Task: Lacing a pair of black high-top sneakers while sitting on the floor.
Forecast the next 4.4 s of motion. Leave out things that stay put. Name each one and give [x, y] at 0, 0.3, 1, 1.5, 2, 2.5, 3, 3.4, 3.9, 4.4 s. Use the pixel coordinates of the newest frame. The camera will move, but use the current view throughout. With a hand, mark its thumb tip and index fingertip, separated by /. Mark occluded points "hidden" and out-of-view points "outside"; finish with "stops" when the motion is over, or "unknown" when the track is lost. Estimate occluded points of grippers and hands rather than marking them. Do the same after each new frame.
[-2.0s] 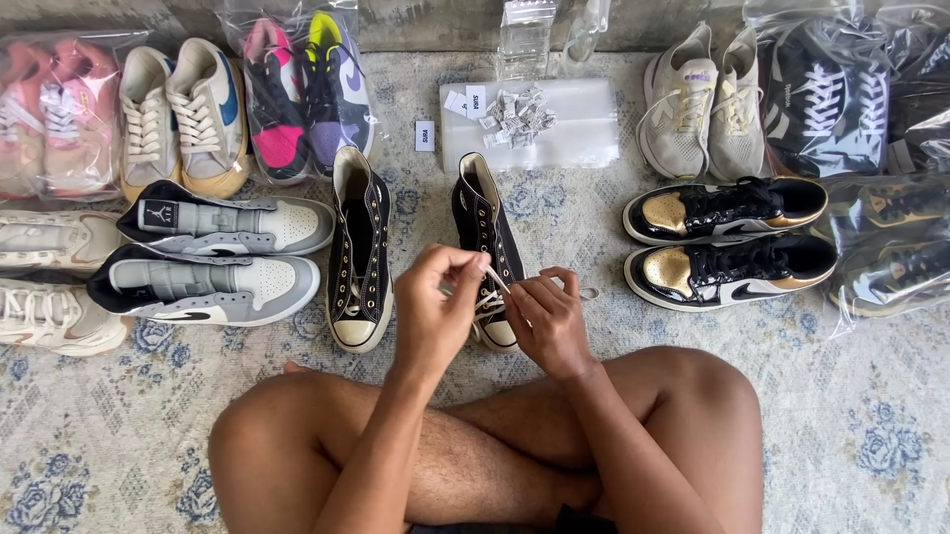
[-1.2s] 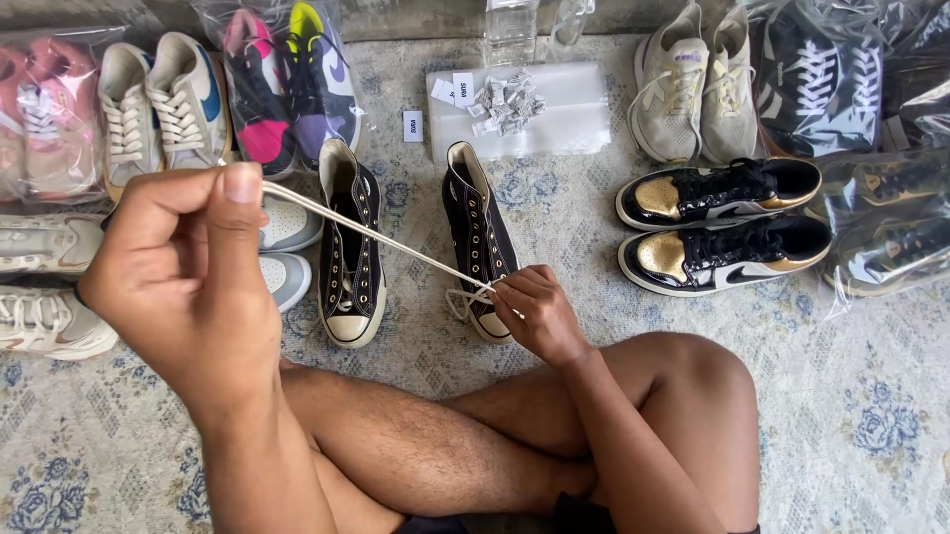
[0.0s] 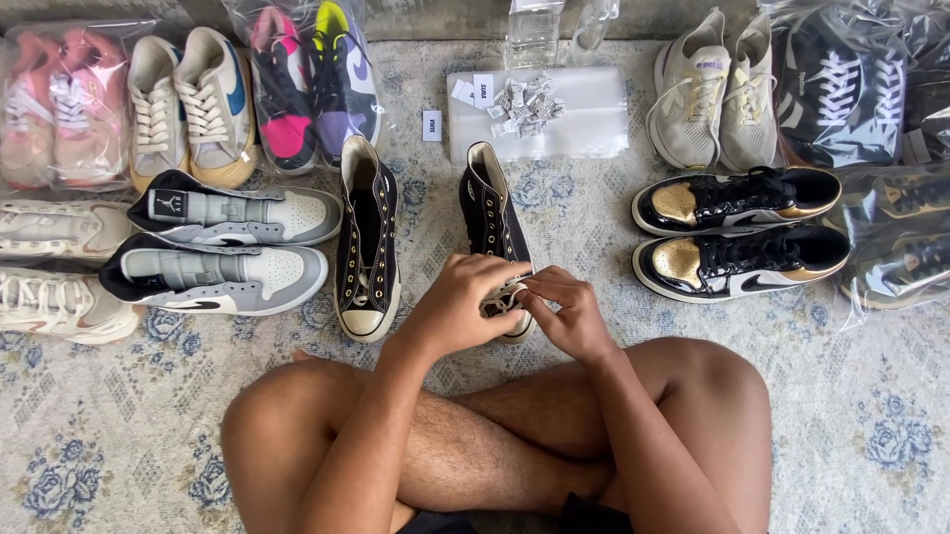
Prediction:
left hand: [511, 310]/[524, 268] [507, 292]/[511, 299] [498, 281]/[511, 277] [496, 278]/[509, 273] [494, 279]/[508, 273] [502, 281]/[513, 279] [502, 281]/[512, 280] [503, 285]/[513, 284] [504, 292]/[521, 282] [501, 300]/[525, 271]
right hand: [521, 292]/[516, 298] [515, 296]/[509, 297] [513, 293]/[502, 299] [530, 285]/[519, 257] [525, 287]/[532, 252] [522, 291]/[540, 258] [520, 289]/[514, 280] [516, 291]/[513, 286] [512, 297]/[507, 292] [509, 307]/[507, 303]

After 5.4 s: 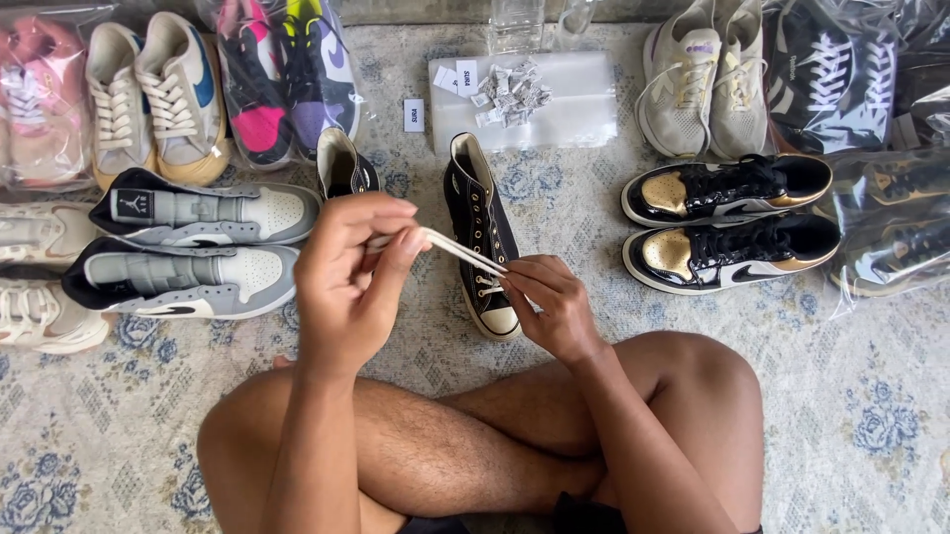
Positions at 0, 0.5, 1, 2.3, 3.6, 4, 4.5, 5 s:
white shoelace: [463, 255] [453, 275] [456, 281] [493, 315] [493, 311] stops
left hand: [415, 228]/[409, 203] [417, 291]/[376, 258] [417, 300]/[403, 275] [488, 281]/[488, 271] [483, 293]/[482, 288] [492, 292]/[488, 288] [480, 297]/[478, 293] [485, 292]/[483, 286]
right hand: [507, 278]/[503, 279] [495, 278]/[493, 271] [499, 277]/[497, 270] [502, 262]/[497, 257] stops

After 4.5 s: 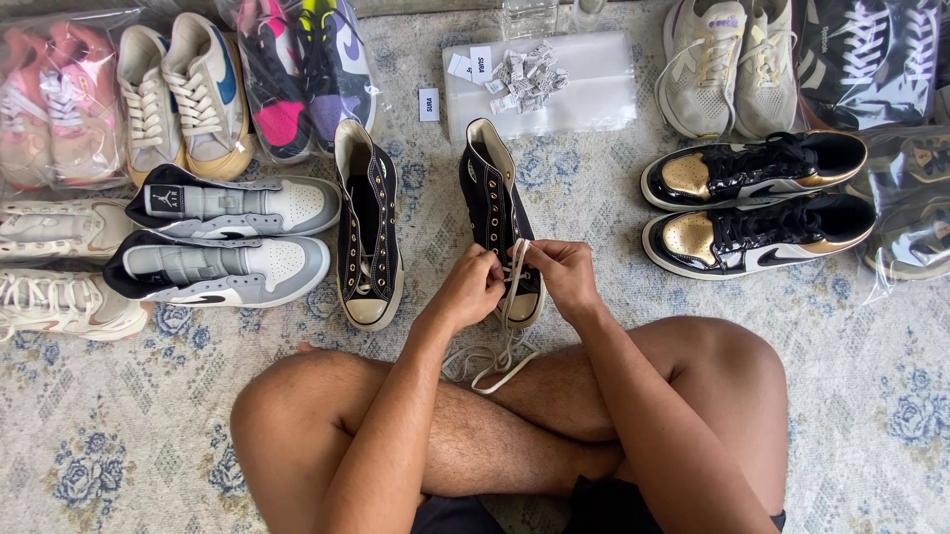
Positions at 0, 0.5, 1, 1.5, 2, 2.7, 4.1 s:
white shoelace: [511, 297] [511, 298] [507, 297] [503, 348] [508, 300] [500, 294] [476, 358]
left hand: [496, 287]/[494, 284] [501, 282]/[499, 276] [501, 272]/[505, 253] [497, 282]/[494, 227] [514, 269]/[498, 227] [484, 239]/[486, 242] [488, 249]/[492, 266]
right hand: [517, 244]/[513, 250] [516, 245]/[512, 252] [515, 248]/[509, 254] [494, 262]/[488, 264] [515, 245]/[512, 248] [507, 249]/[503, 249] [498, 260]/[497, 261]

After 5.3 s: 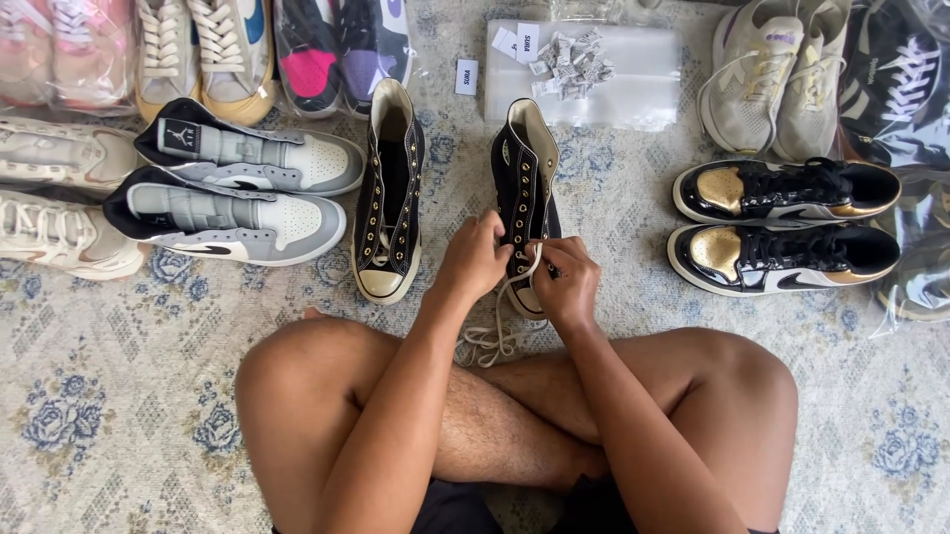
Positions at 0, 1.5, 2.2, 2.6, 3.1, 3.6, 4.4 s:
white shoelace: [512, 282] [529, 285] [526, 265] [536, 266] [533, 266] stops
left hand: [511, 248]/[500, 235] [533, 248]/[536, 244] [509, 216]/[518, 209] [407, 173]/[417, 165] [459, 226]/[465, 232] [494, 264]/[486, 258] [514, 267]/[511, 267]
right hand: [531, 246]/[531, 248] [549, 250]/[569, 224] [598, 240]/[619, 215] [687, 221]/[698, 204] [653, 212]/[647, 246] [560, 250]/[573, 243] [548, 263]/[555, 272]

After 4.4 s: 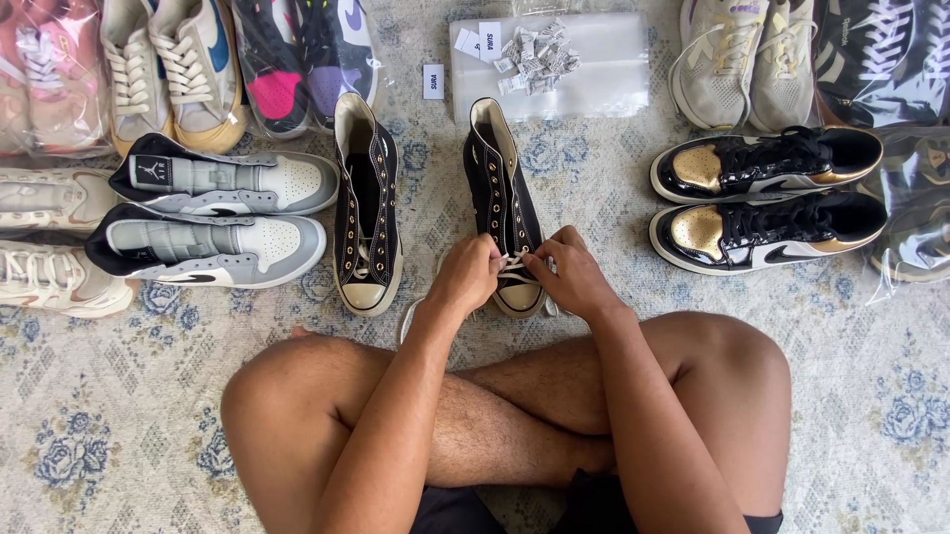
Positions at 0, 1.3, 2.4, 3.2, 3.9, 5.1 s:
white shoelace: [512, 267] [548, 242] [510, 259] [510, 270] [515, 264] [522, 263]
left hand: [498, 266]/[496, 265] [531, 246]/[527, 260] [438, 209]/[456, 212] [453, 304]/[444, 309] [493, 276]/[480, 252] [501, 265]/[496, 274]
right hand: [531, 259]/[539, 267] [618, 208]/[602, 225] [652, 228]/[630, 235] [563, 285]/[562, 286] [558, 272]/[555, 274] [557, 264]/[559, 282]

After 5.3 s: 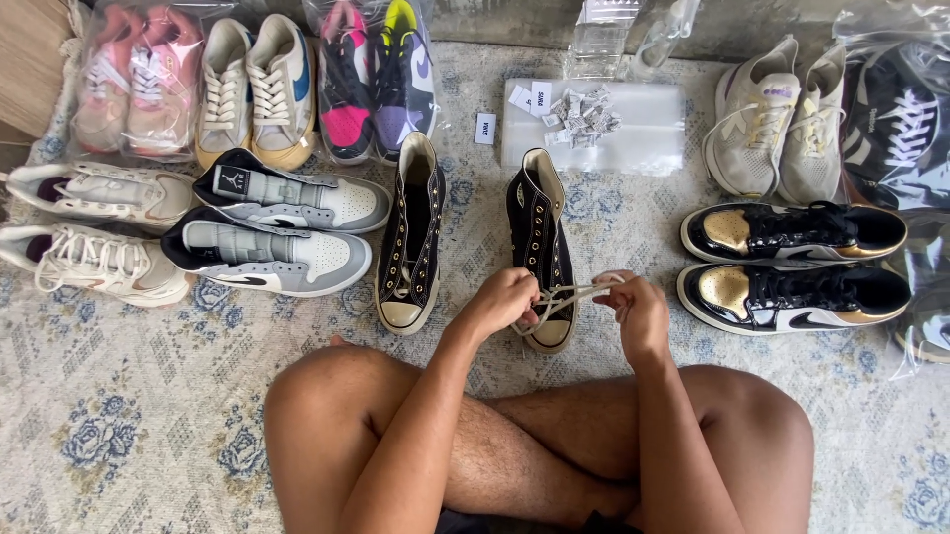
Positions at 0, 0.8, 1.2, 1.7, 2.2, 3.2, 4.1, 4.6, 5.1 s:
white shoelace: [561, 295] [585, 294] [544, 293] [549, 297] [547, 298] [552, 301] [559, 294] [561, 291] [568, 298]
left hand: [534, 292]/[537, 305] [557, 319]/[534, 345] [491, 221]/[485, 258] [515, 239]/[519, 233] [541, 297]/[531, 291] [534, 304]/[533, 302] [539, 301]/[532, 302] [555, 279]/[555, 288] [566, 289]/[572, 286]
right hand: [622, 286]/[615, 301] [808, 291]/[750, 301] [604, 313]/[615, 327] [569, 289]/[573, 289] [560, 299]/[572, 300] [558, 307]/[567, 312] [577, 281]/[571, 295] [591, 281]/[584, 297] [608, 282]/[599, 297]

